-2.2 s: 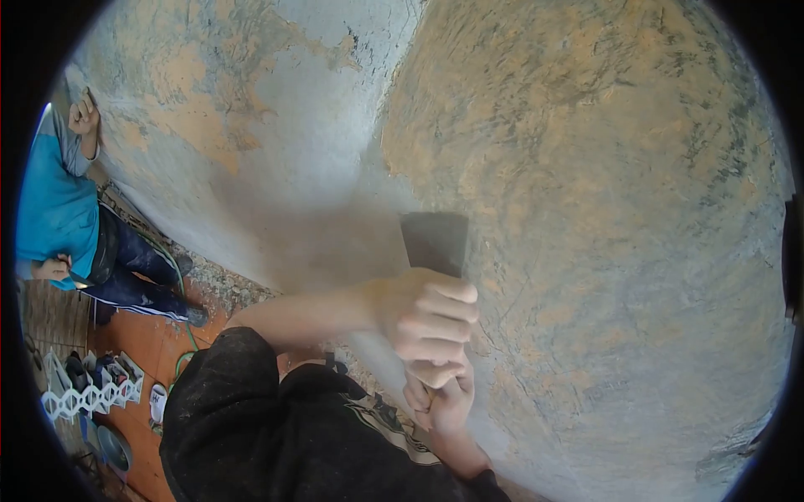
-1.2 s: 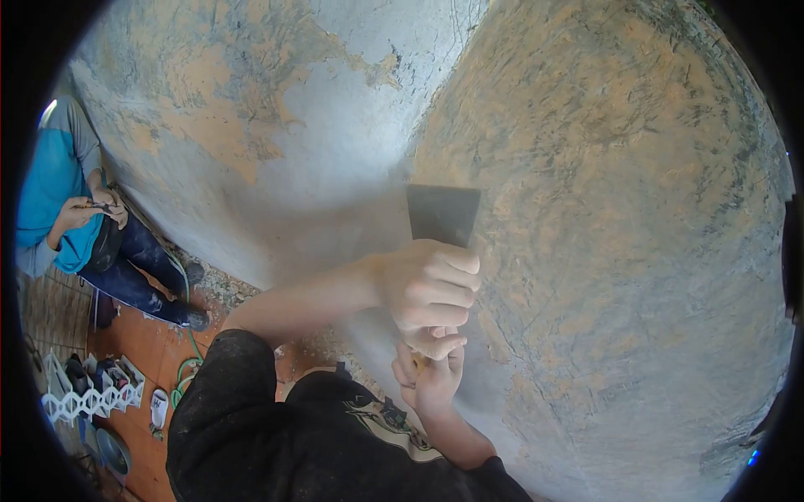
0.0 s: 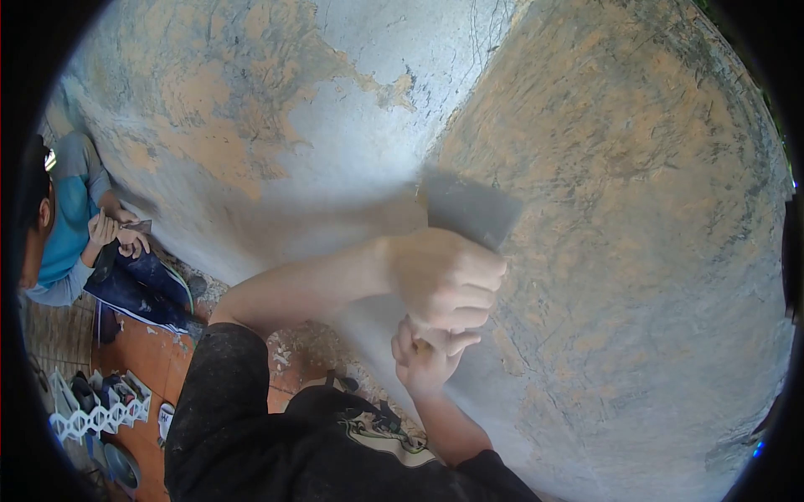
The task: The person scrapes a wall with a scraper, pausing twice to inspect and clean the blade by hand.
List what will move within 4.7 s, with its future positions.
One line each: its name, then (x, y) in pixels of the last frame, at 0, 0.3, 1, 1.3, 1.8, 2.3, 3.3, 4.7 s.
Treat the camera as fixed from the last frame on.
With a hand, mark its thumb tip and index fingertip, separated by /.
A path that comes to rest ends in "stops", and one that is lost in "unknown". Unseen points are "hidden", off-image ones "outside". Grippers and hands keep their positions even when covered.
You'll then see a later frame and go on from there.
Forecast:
metal scraper with wooden handle: (465, 222) (474, 217) (432, 250) (439, 234) (465, 242) (412, 360) outside outside
left hand: (477, 326)/(449, 304) (486, 324)/(457, 300) (454, 338)/(428, 323) (467, 323)/(435, 309) (483, 341)/(453, 328) (421, 407)/(417, 401) outside outside
right hand: (460, 331)/(421, 320) (479, 327)/(420, 323) (401, 340)/(411, 332) (406, 325)/(415, 321) (444, 324)/(425, 340) (411, 411)/(406, 417) outside outside

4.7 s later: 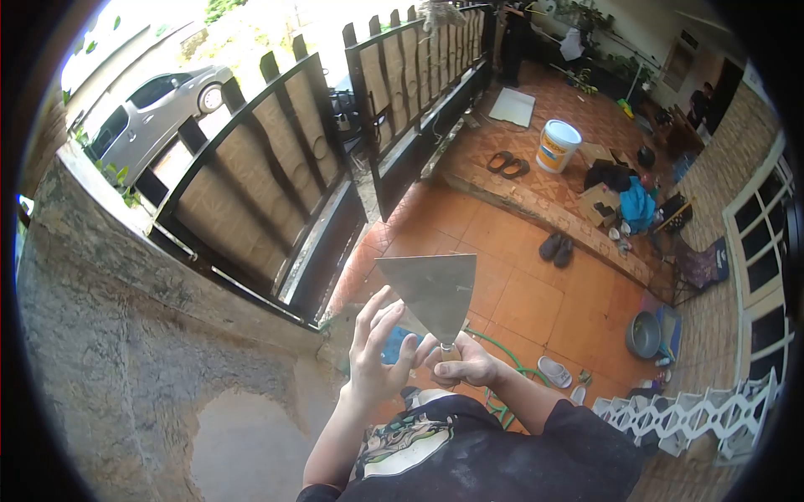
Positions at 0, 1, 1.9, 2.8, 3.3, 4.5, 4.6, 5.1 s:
metal scraper with wooden handle: (440, 307) (687, 314) (599, 307) (369, 388) (416, 407) (315, 401) (284, 404) outside
left hand: (410, 334)/(405, 304) (405, 398)/(405, 370) (385, 420)/(386, 387) (378, 416)/(379, 390) (377, 421)/(381, 400) (316, 414)/(303, 396) (239, 445)/(209, 445) outside
right hand: (437, 367)/(421, 361) (672, 324)/(664, 306) (597, 339)/(589, 329) (386, 467)/(353, 450) outside/(367, 474) (336, 476)/(313, 461) (306, 457)/(283, 442) outside

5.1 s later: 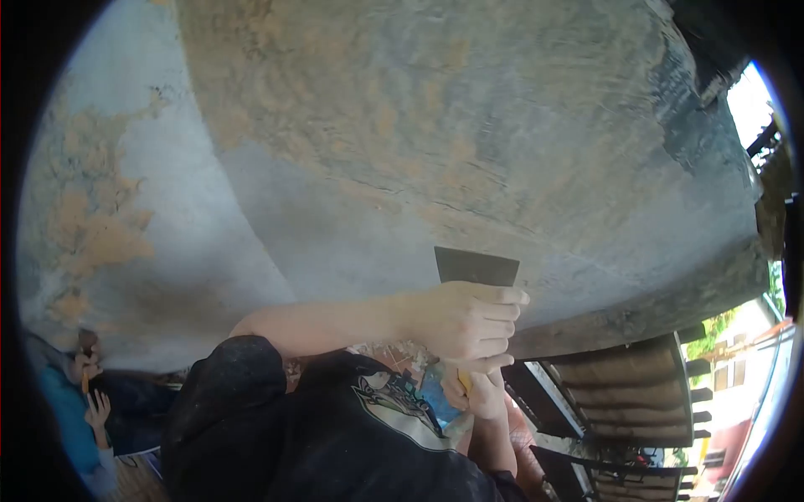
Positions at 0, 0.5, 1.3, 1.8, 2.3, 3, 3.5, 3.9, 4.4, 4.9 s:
metal scraper with wooden handle: (475, 275) (408, 214) (416, 214) (388, 199) (391, 198) (384, 194) (358, 174) (357, 178) (347, 174) (330, 164)
left hand: (504, 357)/(491, 340) (453, 261)/(434, 257) (469, 243)/(447, 245) (444, 230)/(421, 228) (442, 230)/(423, 231) (426, 233)/(410, 232) (411, 221)/(390, 215) (406, 225)/(386, 217) (403, 229)/(378, 217) (376, 210)/(354, 205)
right hand: (469, 361)/(461, 390) (440, 294)/(445, 322) (459, 276)/(468, 304) (441, 272)/(448, 288) (439, 267)/(445, 286) (420, 279)/(419, 289) (410, 253)/(404, 278) (412, 254)/(406, 281) (387, 254)/(393, 274) (382, 240)/(381, 267)

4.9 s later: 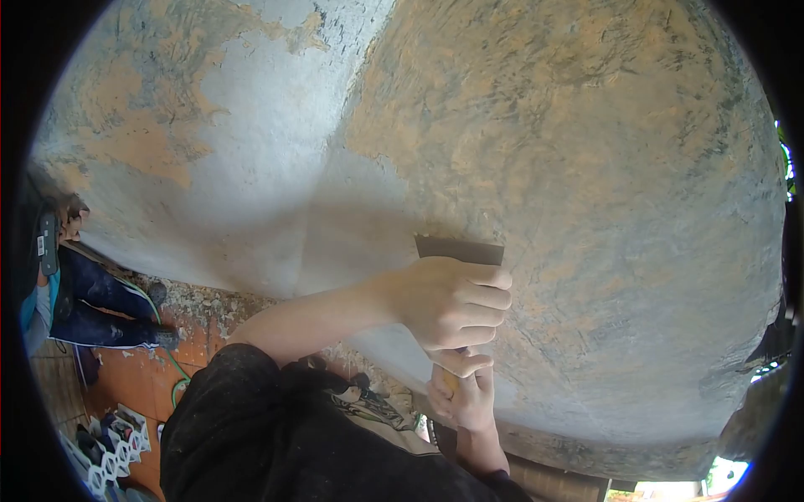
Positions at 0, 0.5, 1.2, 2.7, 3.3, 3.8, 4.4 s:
metal scraper with wooden handle: (460, 254) (470, 277) (462, 252) (467, 249) (461, 251) (465, 254) (455, 237)
left hand: (494, 349)/(470, 323) (493, 364)/(476, 340) (496, 344)/(472, 318) (490, 348)/(471, 322) (483, 344)/(466, 321) (482, 349)/(470, 322) (476, 339)/(462, 308)
right hand: (467, 355)/(450, 373) (480, 364)/(459, 379) (471, 343)/(460, 367) (459, 358)/(444, 368) (458, 353)/(438, 370) (454, 358)/(442, 367) (452, 346)/(439, 371)

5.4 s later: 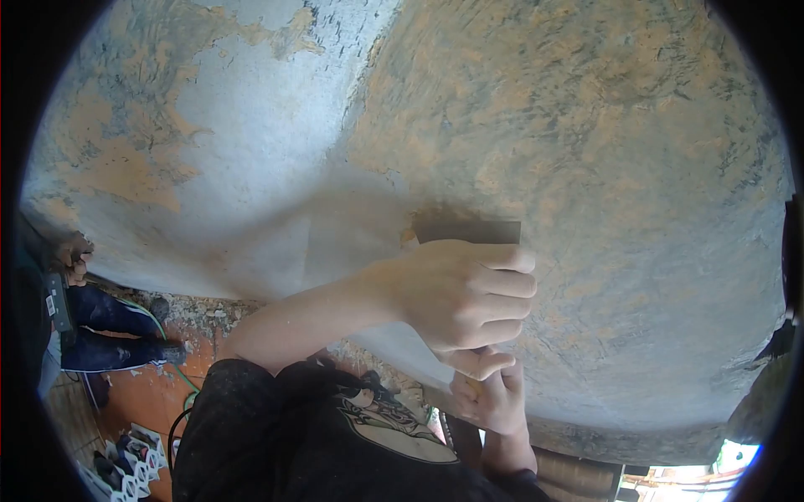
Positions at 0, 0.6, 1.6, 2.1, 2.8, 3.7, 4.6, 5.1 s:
metal scraper with wooden handle: (469, 235) (467, 223) (449, 218) (426, 163) (432, 228) (403, 186) (517, 292) (571, 354)
left hand: (513, 348)/(483, 319) (522, 337)/(479, 309) (500, 325)/(463, 307) (495, 291)/(451, 270) (488, 338)/(443, 323) (477, 250)/(436, 258) (574, 365)/(534, 362) (609, 398)/(590, 402)
right hand: (486, 354)/(470, 382) (468, 350)/(451, 363) (463, 341)/(436, 370) (451, 316)/(419, 343) (447, 349)/(435, 384) (472, 317)/(443, 338) (539, 398)/(525, 422) (585, 426)/(564, 423)

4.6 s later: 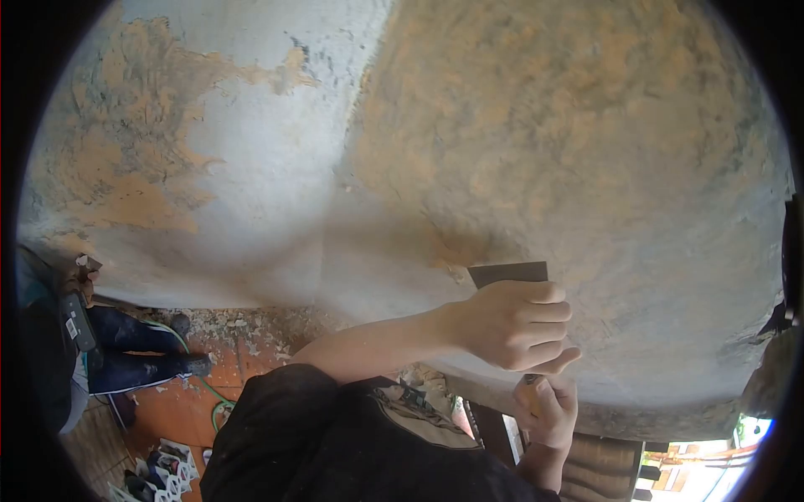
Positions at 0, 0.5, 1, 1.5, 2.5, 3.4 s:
metal scraper with wooden handle: (511, 276) (574, 333) (561, 335) (466, 274) (539, 318) (401, 223)
left hand: (569, 342)/(531, 342) (614, 374)/(595, 379) (605, 373)/(585, 376) (525, 316)/(493, 324) (571, 359)/(562, 352) (452, 227)/(413, 248)
right hand: (542, 377)/(531, 401) (594, 404)/(574, 402) (586, 395)/(574, 396) (509, 350)/(497, 367) (570, 387)/(557, 394) (445, 293)/(428, 282)

